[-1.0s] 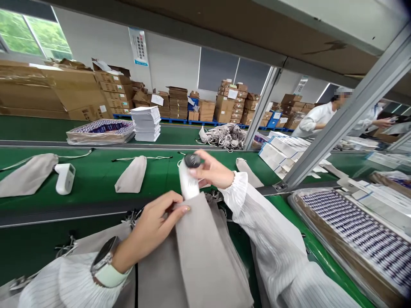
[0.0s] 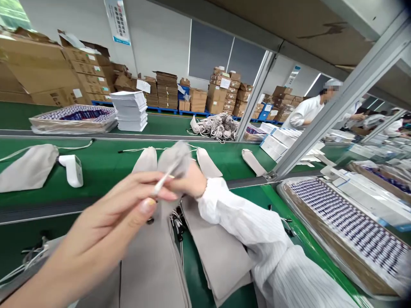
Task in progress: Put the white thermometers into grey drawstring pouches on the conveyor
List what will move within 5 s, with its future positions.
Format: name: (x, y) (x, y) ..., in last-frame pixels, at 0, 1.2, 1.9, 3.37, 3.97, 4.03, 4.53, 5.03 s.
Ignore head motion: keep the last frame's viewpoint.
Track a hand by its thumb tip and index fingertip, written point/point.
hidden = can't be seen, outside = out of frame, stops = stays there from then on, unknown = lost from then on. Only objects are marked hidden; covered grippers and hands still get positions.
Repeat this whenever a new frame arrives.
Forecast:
white thermometer: (73, 169) (73, 169) (182, 156) hidden hidden hidden hidden hidden
white thermometer: hidden (93, 164) (93, 164) (93, 164) (93, 164) (93, 164) (93, 164) (175, 152)
grey drawstring pouch: (172, 171) (265, 161) stops
grey drawstring pouch: (217, 248) (217, 248) (184, 235) (131, 229) (197, 166) (198, 165) (233, 168) (233, 168)
grey drawstring pouch: hidden hidden hidden (196, 250) (196, 250) (196, 250) (196, 250) (190, 240)
right hand: (163, 182)/(162, 168) (104, 192)/(111, 180) (183, 155)/(191, 126) (158, 213)/(151, 198) (202, 163)/(204, 155) (201, 160)/(203, 152) (114, 182)/(119, 173) (173, 152)/(184, 124)

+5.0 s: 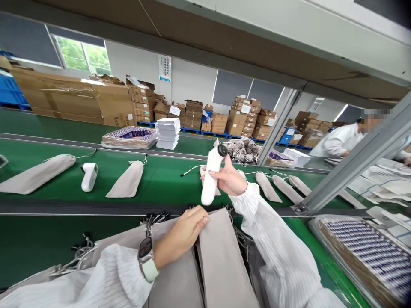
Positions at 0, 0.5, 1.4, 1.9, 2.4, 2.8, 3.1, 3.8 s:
white thermometer: (89, 176) (89, 176) (89, 176) (89, 176) (143, 174) (204, 194) hidden hidden
grey drawstring pouch: (222, 259) (200, 253) (224, 186) (275, 191) stops
grey drawstring pouch: hidden hidden (223, 268) (223, 268) (223, 268) (223, 266) (214, 257) (186, 259)
left hand: (206, 217)/(206, 227) (191, 198)/(193, 205) (211, 232)/(217, 220) (209, 227)/(211, 225) (207, 232)/(209, 230) (208, 222)/(203, 228) (200, 206)/(196, 214) (191, 193)/(187, 199)
right hand: (207, 172)/(215, 148) (200, 191)/(201, 210) (228, 169)/(238, 161) (160, 187)/(161, 178) (166, 174)/(169, 160) (210, 176)/(218, 150) (204, 180)/(204, 171) (193, 193)/(198, 209)

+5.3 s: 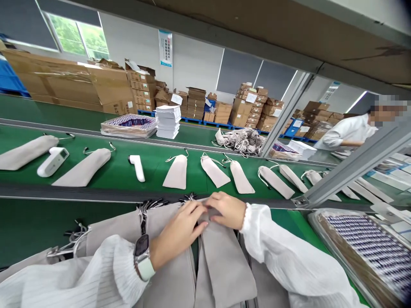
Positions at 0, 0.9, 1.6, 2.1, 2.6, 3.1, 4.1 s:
white thermometer: (137, 168) (137, 168) (137, 168) (186, 163) (200, 172) hidden hidden
grey drawstring pouch: (226, 255) (227, 254) (228, 256) (216, 242) (202, 225) (167, 221) (232, 170)
left hand: (207, 223)/(210, 218) (202, 215)/(212, 209) (212, 238)/(211, 244) (201, 208)/(201, 214) (190, 191)/(190, 191) (181, 179)/(179, 176) (204, 206)/(208, 202)
right hand: (210, 216)/(204, 208) (210, 218)/(212, 208) (209, 175)/(205, 185) (179, 170)/(186, 154) (199, 166)/(194, 160) (193, 170)/(186, 178) (235, 166)/(238, 159)

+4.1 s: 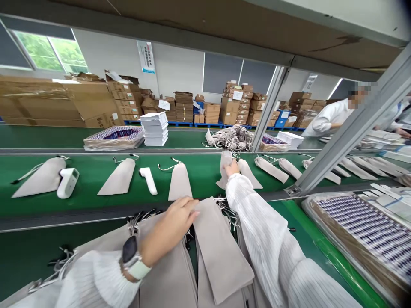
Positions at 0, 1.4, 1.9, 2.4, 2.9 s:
grey drawstring pouch: (225, 169) (270, 175) stops
grey drawstring pouch: (220, 248) (197, 230) (209, 228) (208, 170) (210, 170)
left hand: (198, 211)/(201, 206) (184, 187)/(185, 191) (195, 195)/(189, 220) (190, 196)/(193, 193) (202, 213)/(200, 215)
right hand: (226, 165)/(229, 158) (188, 174)/(187, 186) (217, 152)/(214, 162) (209, 157)/(218, 151) (201, 174)/(203, 163)

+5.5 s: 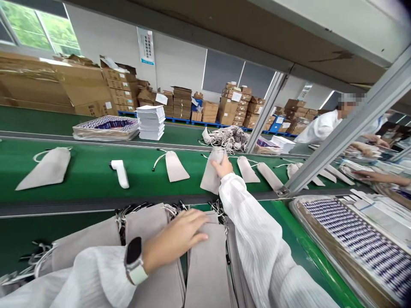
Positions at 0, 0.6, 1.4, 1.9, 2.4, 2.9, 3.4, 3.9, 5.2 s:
white thermometer: (120, 174) (120, 174) (199, 163) (189, 172) hidden hidden hidden hidden hidden
white thermometer: hidden outside outside outside outside outside outside outside (144, 168)
grey drawstring pouch: (207, 265) (207, 265) (197, 244) (195, 246) (148, 252) (190, 218) (214, 173) (250, 174) (250, 174)
grey drawstring pouch: hidden hidden hidden hidden hidden hidden (198, 236) (191, 230) (187, 242)
left hand: (207, 228)/(212, 219) (200, 233)/(202, 231) (191, 204)/(190, 208) (184, 195)/(180, 202) (175, 180)/(172, 189) (178, 181)/(175, 196) (186, 197)/(187, 202) (180, 201)/(177, 201) (191, 215)/(198, 214)

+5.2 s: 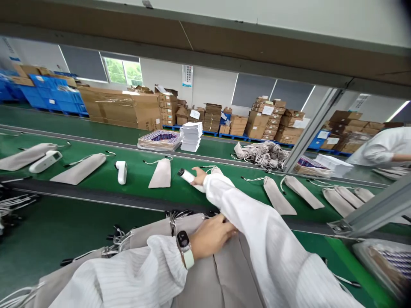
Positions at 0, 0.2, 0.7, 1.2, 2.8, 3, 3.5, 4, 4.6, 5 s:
white thermometer: (191, 179) (231, 175) hidden hidden hidden hidden hidden hidden hidden hidden
white thermometer: (121, 172) (121, 172) (121, 172) (121, 172) (121, 172) (177, 180) (262, 187) (272, 191) (272, 195) hidden
grey drawstring pouch: (230, 261) (236, 263) (221, 248) (235, 248) (252, 193) stops
grey drawstring pouch: hidden hidden (247, 288) (247, 288) (247, 288) (247, 288) (247, 288) (247, 288) (255, 288) (236, 263)
left hand: (235, 232)/(242, 234) (234, 216)/(235, 228) (218, 191)/(220, 199) (232, 212)/(225, 231) (235, 237)/(241, 225) (230, 234)/(239, 226) (229, 232)/(229, 236) (229, 233)/(228, 230) (243, 235)/(236, 238) (225, 202)/(223, 207)
right hand: (191, 185)/(192, 170) (223, 175)/(229, 157) (224, 189)/(225, 207) (251, 178)/(247, 185) (173, 191)/(171, 180) (179, 185)/(179, 176) (244, 174)/(247, 154) (239, 177)/(243, 157) (237, 176)/(239, 163) (229, 186)/(228, 195)

